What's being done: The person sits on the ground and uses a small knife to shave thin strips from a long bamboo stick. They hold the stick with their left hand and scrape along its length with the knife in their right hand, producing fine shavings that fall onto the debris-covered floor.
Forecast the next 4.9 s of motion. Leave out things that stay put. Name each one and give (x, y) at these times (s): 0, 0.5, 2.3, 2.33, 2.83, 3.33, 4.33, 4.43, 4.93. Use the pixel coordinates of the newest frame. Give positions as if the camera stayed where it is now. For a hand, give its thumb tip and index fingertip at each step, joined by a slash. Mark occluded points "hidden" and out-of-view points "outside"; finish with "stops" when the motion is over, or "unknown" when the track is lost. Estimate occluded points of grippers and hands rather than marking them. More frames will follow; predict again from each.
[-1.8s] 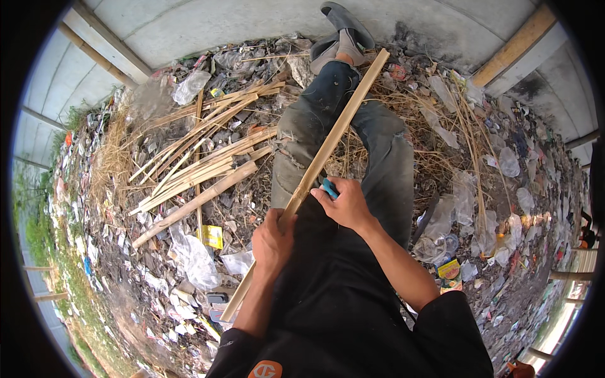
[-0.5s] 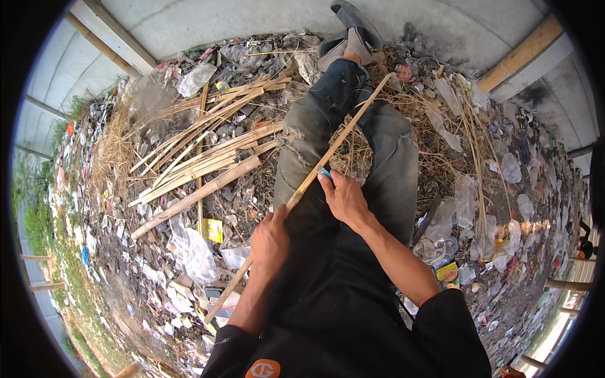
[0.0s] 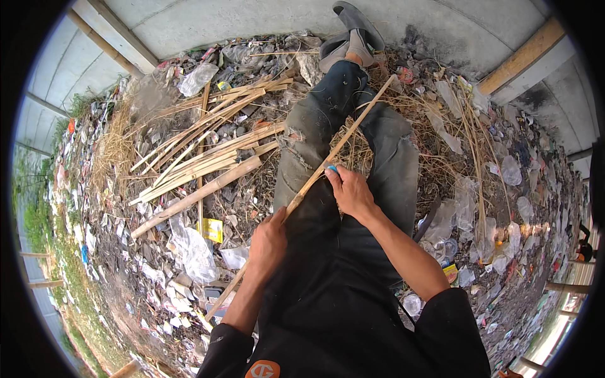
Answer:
long bamboo stick: (304, 189) (306, 186) (307, 181) (307, 182) (306, 179) (286, 187) (282, 208) stops
small blue utility knife: (334, 171) (329, 170) (374, 158) (373, 157) (307, 190) (289, 192) (348, 152) (351, 147) (372, 132)
left hand: (282, 225)/(282, 211) (285, 218)/(284, 206) (284, 216)/(285, 207) (284, 216)/(285, 207) (281, 217)/(282, 206) (256, 233)/(258, 224) (242, 257)/(244, 249) (238, 262)/(241, 257) (237, 265)/(240, 264)
right hand: (332, 166)/(339, 175) (321, 174)/(330, 185) (356, 158)/(360, 161) (359, 157)/(362, 160) (301, 196)/(316, 200) (289, 192)/(307, 196) (341, 155)/(354, 167) (346, 148)/(358, 162) (364, 137)/(377, 146)

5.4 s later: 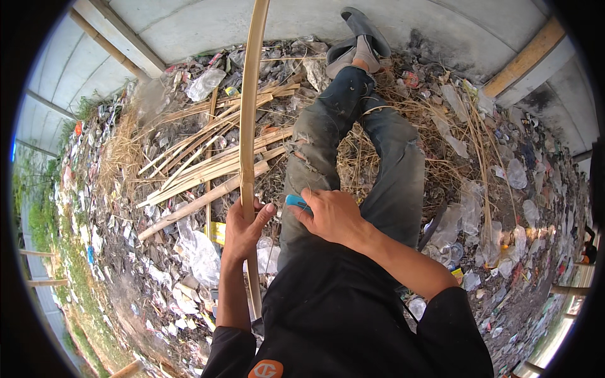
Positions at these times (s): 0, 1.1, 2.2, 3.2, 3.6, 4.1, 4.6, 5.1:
long bamboo stick: (247, 165) (291, 181) (301, 194) (298, 200) (341, 193) (357, 204) (361, 197) (360, 176)
small blue utility knife: (297, 201) (302, 214) (330, 167) (446, 104) (453, 118) (448, 121) (448, 112) (470, 57)
left hand: (273, 207)/(259, 210) (273, 222)/(271, 224) (270, 236)/(265, 235) (239, 269)/(237, 264) (258, 263)/(257, 252) unknown
right hand: (294, 209)/(309, 201) (296, 219)/(313, 220) (323, 169)/(337, 179) (443, 101)/(432, 119) (441, 106)/(433, 121) (441, 110)/(425, 108) (441, 102)/(425, 99) (460, 26)/(436, 31)

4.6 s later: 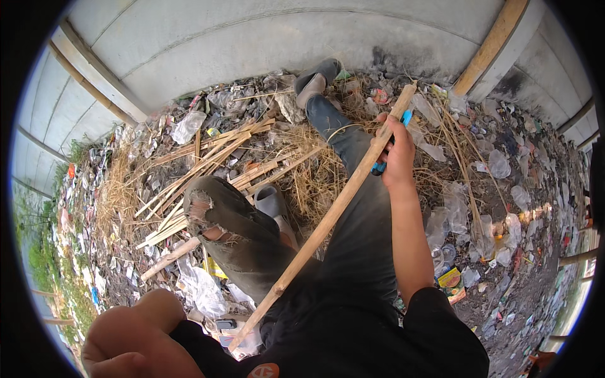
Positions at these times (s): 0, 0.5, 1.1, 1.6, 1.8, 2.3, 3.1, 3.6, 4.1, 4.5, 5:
long bamboo stick: (331, 219) (318, 202) (280, 108) (306, 94) (324, 107) (331, 137) (331, 124) (323, 120) (327, 116) (316, 126) (316, 136)
small blue utility knife: (401, 128) (398, 77) outside (316, 109) (362, 53) (403, 61) (403, 103) (394, 73) (351, 90) (322, 134) (355, 79)
right hand: (392, 120)/(378, 120) (383, 51)/(366, 60) outside/(322, 25) (314, 105)/(332, 112) (350, 58)/(359, 78) (396, 56)/(400, 78) (409, 103)/(418, 109) (376, 66)/(378, 83) (331, 91)/(339, 110) (317, 136)/(335, 137) (346, 78)/(360, 91)

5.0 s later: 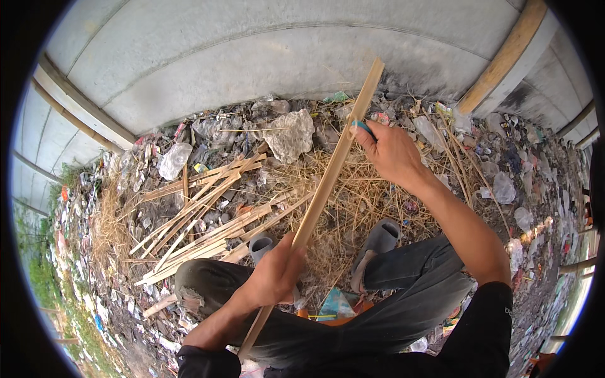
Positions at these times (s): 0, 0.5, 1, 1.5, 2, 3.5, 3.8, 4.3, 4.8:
long bamboo stick: (316, 208) (339, 231) (325, 209) (310, 208) (308, 211) (305, 208) (314, 213) (333, 215) (323, 209)
small blue utility knife: (364, 129) (460, 105) (368, 152) (323, 215) (317, 217) (325, 197) (363, 134) (431, 128) (357, 173)
left hand: (302, 256)/(302, 252) (303, 285)/(303, 283) (301, 256)/(307, 228) (301, 243)/(303, 219) (299, 248)/(297, 223) (288, 239)/(305, 229) (293, 248)/(310, 239) (296, 263)/(315, 253) (307, 251)/(309, 229)
right hand: (353, 131)/(369, 142) (453, 93)/(457, 110) (350, 149)/(354, 165) (316, 227)/(334, 216) (314, 220)/(327, 210) (321, 204)/(333, 199) (353, 137)/(363, 145) (424, 99)/(415, 121) (339, 180)/(354, 189)

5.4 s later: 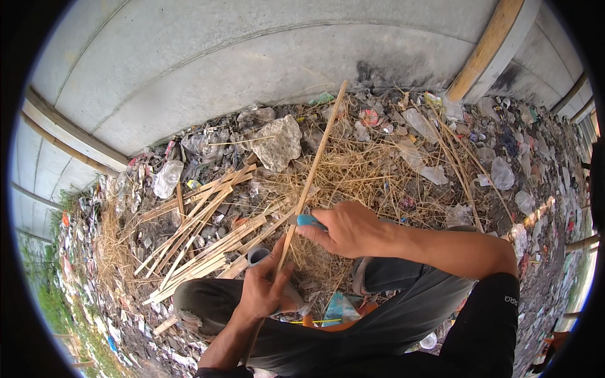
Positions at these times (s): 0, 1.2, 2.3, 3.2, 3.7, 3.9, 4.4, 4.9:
long bamboo stick: (293, 225) (298, 233) (303, 234) (317, 230) (316, 232) (304, 227) (300, 229) (292, 227)
small blue utility knife: (309, 221) (360, 136) (363, 116) (392, 102) (386, 107) (361, 116) (349, 130) (310, 193)
left hand: (290, 267)/(281, 238) (290, 278)/(285, 248) (287, 285)/(285, 253) (297, 287)/(294, 254) (292, 286)/(291, 253) (287, 284)/(283, 251) (285, 281)/(281, 250) (288, 274)/(280, 243)
right hand: (306, 219)/(326, 218) (346, 133)/(364, 154) (360, 119)/(368, 134) (386, 102)/(393, 116) (379, 104)/(388, 127) (356, 123)/(365, 141) (345, 136)/(355, 155) (311, 190)/(324, 195)

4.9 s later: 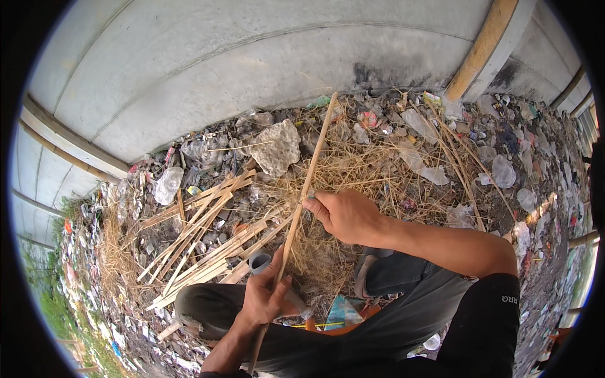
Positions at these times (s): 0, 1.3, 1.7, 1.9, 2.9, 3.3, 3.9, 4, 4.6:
long bamboo stick: (292, 232) (291, 225) (295, 227) (296, 222) (323, 220) (329, 209) (314, 209) (318, 204) (310, 207)
small blue utility knife: (310, 198) (301, 203) (315, 173) (316, 158) (369, 133) (379, 112) (340, 160) (351, 143) (333, 161)
left hand: (289, 280)/(281, 249) (289, 279)/(286, 247) (286, 285)/(286, 251) (288, 280)/(288, 247) (304, 296)/(311, 260) (300, 290)/(305, 257) (294, 285)/(297, 249) stops
right hand: (311, 196)/(324, 201) (308, 193)/(318, 198) (317, 166)/(323, 178) (313, 168)/(325, 185) (352, 120)/(361, 136) (378, 113)/(386, 124) (347, 148)/(353, 158) (353, 133)/(357, 146) (335, 156)/(337, 155)

